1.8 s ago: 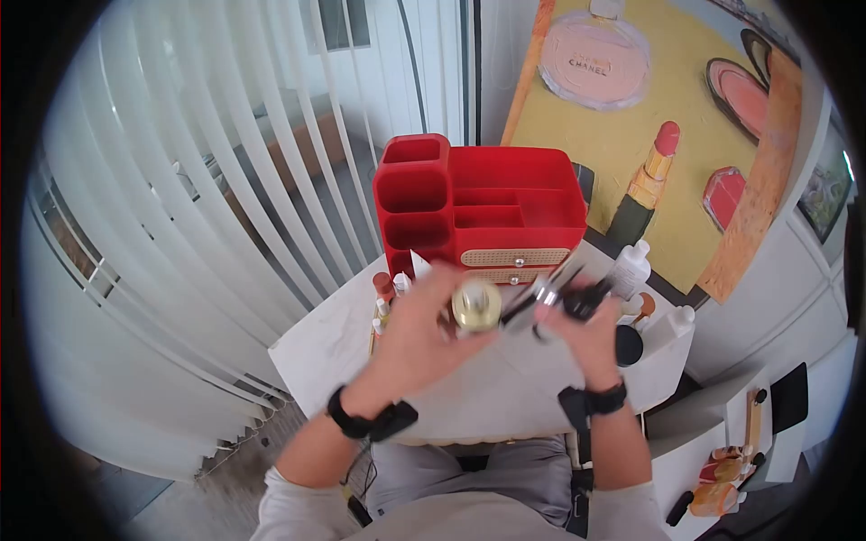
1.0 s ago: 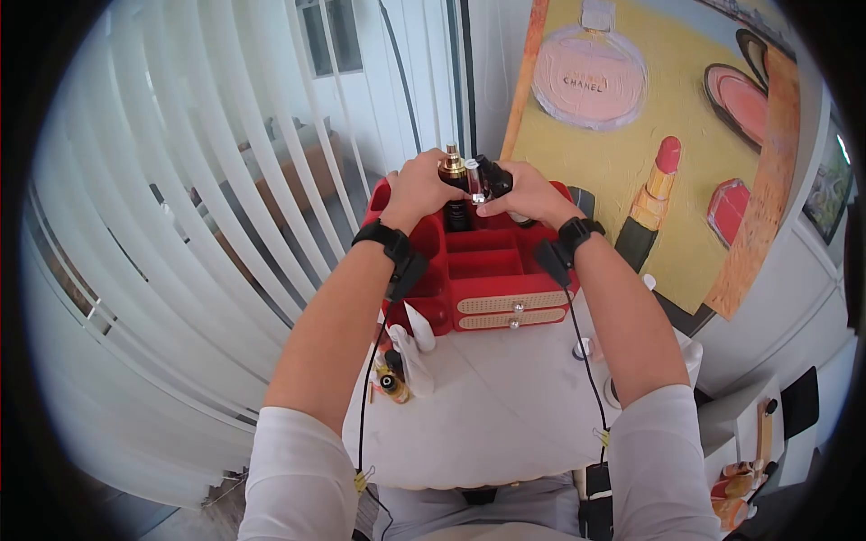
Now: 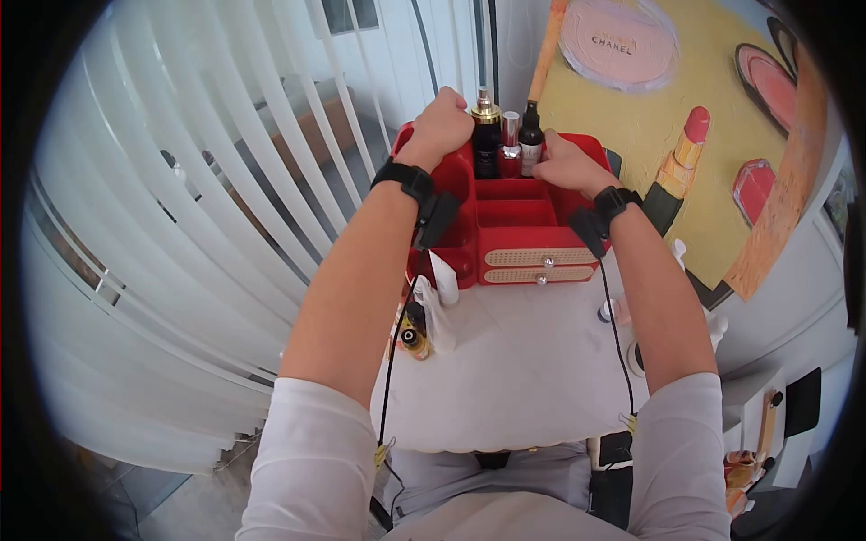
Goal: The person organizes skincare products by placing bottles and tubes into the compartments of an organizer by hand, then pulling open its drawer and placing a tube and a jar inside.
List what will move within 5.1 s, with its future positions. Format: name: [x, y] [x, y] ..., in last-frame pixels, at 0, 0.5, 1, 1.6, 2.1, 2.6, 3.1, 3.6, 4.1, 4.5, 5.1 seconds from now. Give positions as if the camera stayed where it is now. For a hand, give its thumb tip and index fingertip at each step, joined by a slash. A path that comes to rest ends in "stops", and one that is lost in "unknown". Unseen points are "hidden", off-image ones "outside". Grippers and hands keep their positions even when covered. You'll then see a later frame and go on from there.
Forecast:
large white tube: [436, 315] [436, 315] [442, 324] [604, 146] [554, 137] stops
small white tube: [444, 279] [444, 279] [444, 279] [444, 279] [444, 279] [443, 274] [610, 151] hidden hidden hidden hidden
small white spray bottle: [420, 293] [420, 293] [420, 293] [420, 293] [420, 293] [420, 293] [420, 293] [420, 293] [420, 293] [419, 291] [443, 303]
left hand: [459, 117]/[459, 107] [456, 119]/[455, 108] [460, 113]/[462, 112] [460, 115]/[464, 116] [459, 112]/[456, 105] [453, 113]/[455, 105] [456, 109]/[454, 106] [467, 109]/[460, 108] [453, 98]/[451, 96] [392, 205]/[408, 197] [405, 297]/[413, 283]
right hand: [532, 171]/[535, 143] [539, 183]/[541, 168] [450, 354]/[450, 320] [593, 170]/[593, 148] [561, 180]/[553, 152] [445, 289]/[455, 276] [609, 160]/[615, 156] [565, 165]/[575, 144] [511, 248]/[499, 220] [439, 306]/[414, 283] [451, 309]/[438, 293]

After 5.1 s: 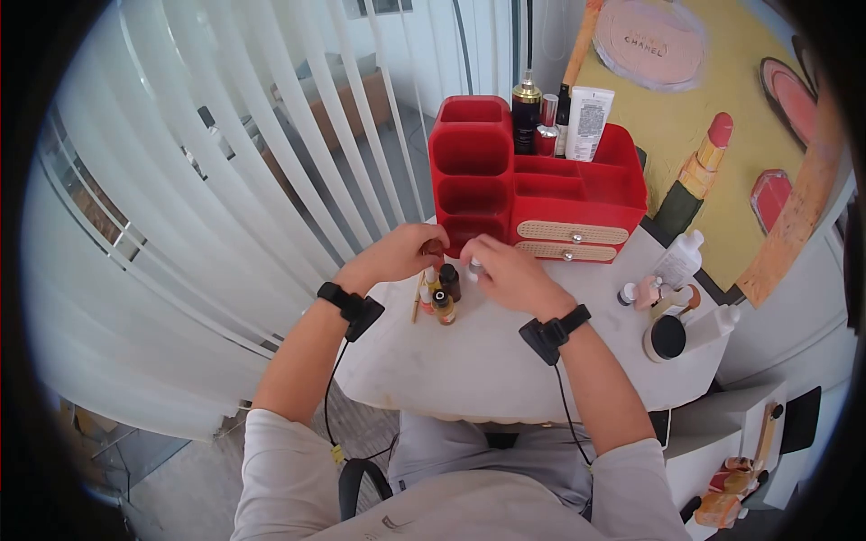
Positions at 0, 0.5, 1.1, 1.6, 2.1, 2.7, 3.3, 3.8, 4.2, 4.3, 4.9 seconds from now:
coral pink bottle: [433, 252] [430, 230] [541, 149] [552, 150] stops
small white spray bottle: [476, 266] [537, 229] [620, 176] [592, 166] [590, 127] [528, 149] stops
brown bottle with black cap: [451, 281] [449, 275] [604, 146] [572, 150] stops
yellow oil bottle with black cap: [444, 306] [444, 306] [444, 306] [444, 306] [444, 306] [444, 306] [492, 255] [528, 179] stops
pink nail polish with white cap: [426, 299] [426, 299] [426, 299] [426, 299] [426, 299] [426, 299] [441, 299] [528, 251] [575, 183] stops
left hand: [438, 260]/[446, 247] [434, 243]/[441, 225] [540, 143]/[539, 121] [555, 158]/[551, 134] [524, 139]/[538, 115] [420, 296]/[451, 265] [441, 310]/[448, 299] [525, 265]/[532, 245] [582, 189]/[571, 179] [580, 194]/[569, 184] [531, 252]/[529, 252]
right hand: [482, 275]/[471, 258] [450, 284]/[446, 261] [616, 138]/[625, 132] [574, 138]/[583, 124] [583, 103]/[591, 98] [528, 150]/[526, 122] [502, 258]/[505, 237] [544, 175]/[551, 155] [618, 215]/[615, 208] [609, 224]/[607, 217] [589, 299]/[592, 285]

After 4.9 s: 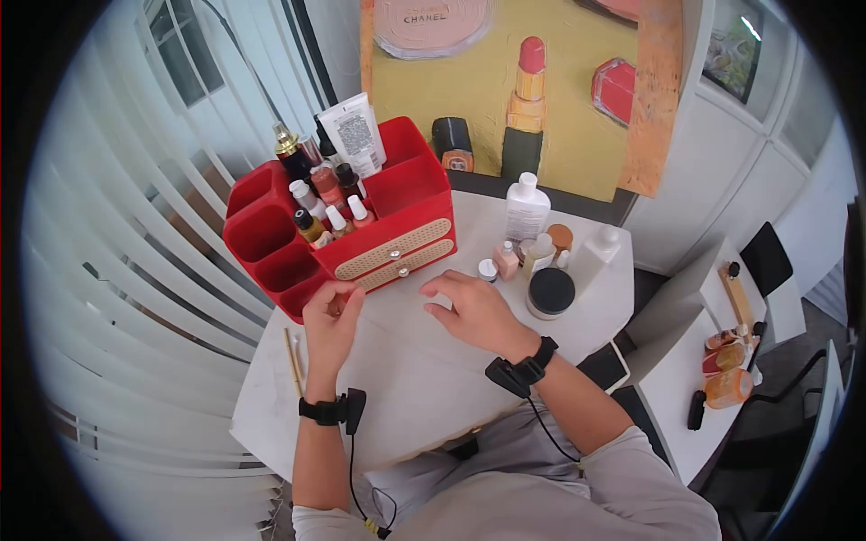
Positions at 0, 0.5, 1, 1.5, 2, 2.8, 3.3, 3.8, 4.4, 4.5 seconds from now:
round jar with black lid: [551, 292] [551, 292] [541, 301] [510, 309] [426, 334] [372, 333] [366, 339] stops
square white bottle: [595, 254] [595, 254] [595, 254] [595, 254] [595, 254] [414, 296] [386, 291] [389, 299] stops
large white bottle with printed label: [526, 210] [526, 210] [526, 210] [526, 210] [526, 210] [526, 210] [526, 210] [526, 210] [480, 216] [476, 217]
left hand: [357, 292]/[357, 293] [354, 299]/[360, 303] [364, 302]/[369, 307] [372, 305]/[373, 306] [435, 366]/[416, 292] [387, 366]/[371, 295] [390, 360]/[360, 280] [383, 336]/[368, 292] [385, 344]/[375, 297] [385, 346]/[376, 296]
right hand: [433, 306]/[428, 292] [522, 181]/[516, 135] [511, 291]/[522, 274] [488, 371]/[504, 315] [579, 269]/[630, 229] [413, 327]/[423, 281] [402, 330]/[401, 285] [520, 190]/[535, 151] [483, 218]/[482, 189] [480, 219]/[478, 190]

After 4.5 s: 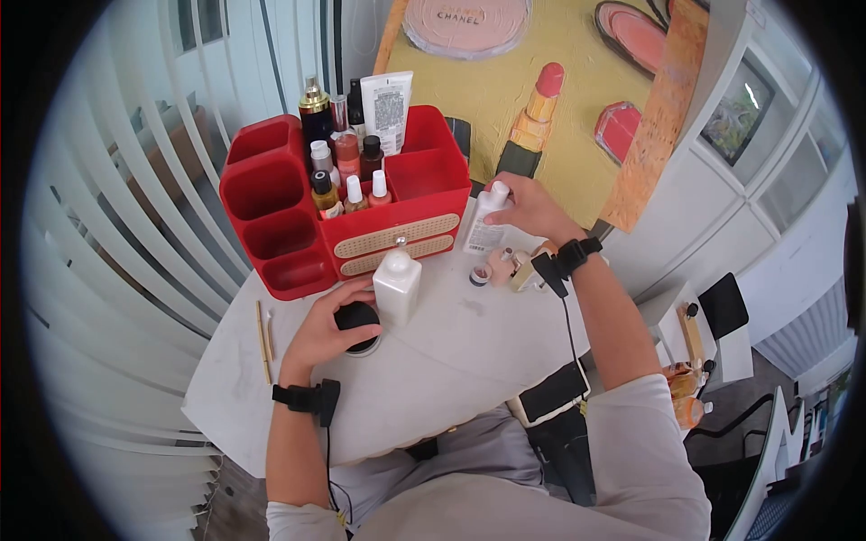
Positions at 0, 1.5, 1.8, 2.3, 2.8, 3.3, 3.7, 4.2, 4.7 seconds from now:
amber jar with orange lid: hidden [543, 258] [546, 257] [540, 259] [554, 232] [430, 162] stops
clear pale perfume bottle: [525, 272] [525, 272] [525, 272] [525, 272] [525, 272] [525, 272] [525, 272] [503, 291] [447, 109]
left hand: [380, 334]/[375, 280] [342, 287]/[351, 278] [329, 282]/[335, 278] [332, 283]/[338, 279] [333, 283]/[337, 280] [330, 282]/[337, 278] [336, 286]/[341, 281] stops
right hand: [487, 222]/[489, 194] [547, 275]/[538, 247] [552, 259]/[552, 232] [535, 271]/[536, 245] [547, 243]/[563, 212] [428, 179]/[434, 148] [449, 170]/[437, 121] [527, 304]/[513, 276] [460, 110]/[466, 86]

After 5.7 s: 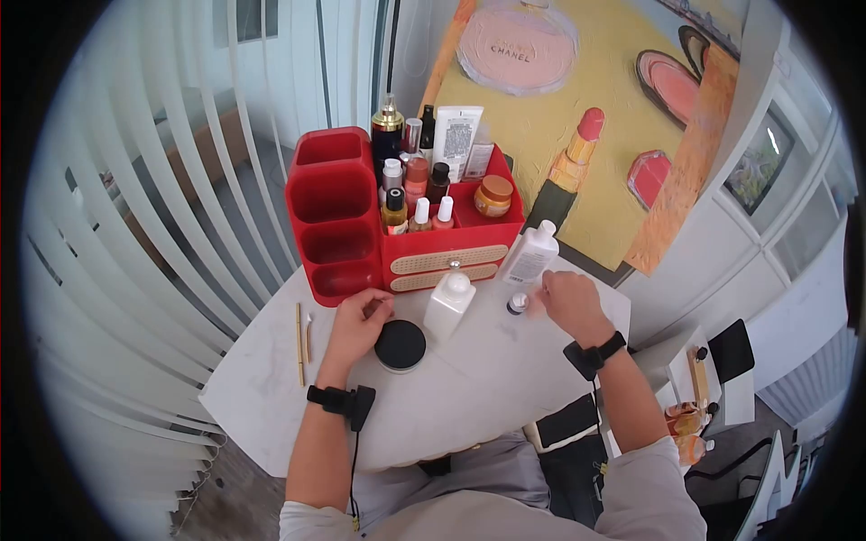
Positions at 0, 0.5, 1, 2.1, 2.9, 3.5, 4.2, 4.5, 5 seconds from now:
small pink perfume bottle: [537, 299] [511, 146] [493, 166] stops
small jar with silver lid: [552, 295] [552, 295] [552, 295] [552, 295] [552, 295] [493, 206] [462, 197] stops
clear nail polish with white cap: [576, 316] [576, 316] [576, 316] [576, 316] [576, 316] [576, 316] [576, 316] [562, 321] [523, 203]
right hand: [540, 296]/[550, 289] [520, 135]/[529, 130] [510, 153]/[525, 143] [473, 175]/[477, 159] [557, 279]/[566, 269] [507, 223]/[507, 195] [565, 239]/[580, 234] [553, 327]/[561, 311] [512, 211]/[523, 200]

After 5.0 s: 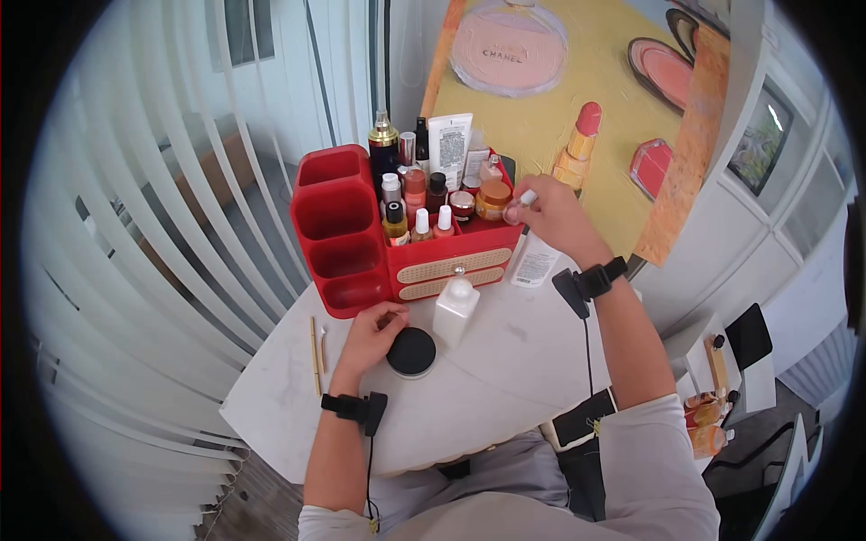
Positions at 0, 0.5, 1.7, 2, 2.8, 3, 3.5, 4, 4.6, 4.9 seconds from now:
round jar with black lid: [410, 352] [410, 352] [410, 352] [413, 348] [365, 334] stops
square white bottle: [455, 310] [455, 310] [455, 310] [455, 310] [573, 271] [572, 276] [568, 295] [466, 319] [459, 290] [460, 284]
large white bottle with printed label: [536, 261] [536, 261] [485, 192] stops
clear nail polish with white cap: [520, 206] [504, 219] [513, 212] stops
red drawer with woven front: [452, 281] [452, 281] [452, 281] [452, 281] [452, 281] [451, 282] [455, 291] [465, 337] [464, 328] [465, 318]
left hand: [405, 316]/[407, 311] [404, 314]/[407, 311] [407, 315]/[409, 309] [428, 365]/[422, 321] [447, 337]/[444, 300] [462, 312]/[455, 277] [462, 319]/[462, 289] [476, 382]/[484, 352] [472, 381]/[485, 350] [470, 368]/[479, 339]
right hand: [510, 214]/[521, 202] [521, 227]/[510, 208] [485, 206]/[497, 165] [473, 308]/[486, 266] [555, 285]/[573, 264] [553, 290]/[570, 268] [548, 316]/[566, 286] [493, 329]/[473, 300] [485, 295]/[498, 289] [521, 246]/[527, 270]

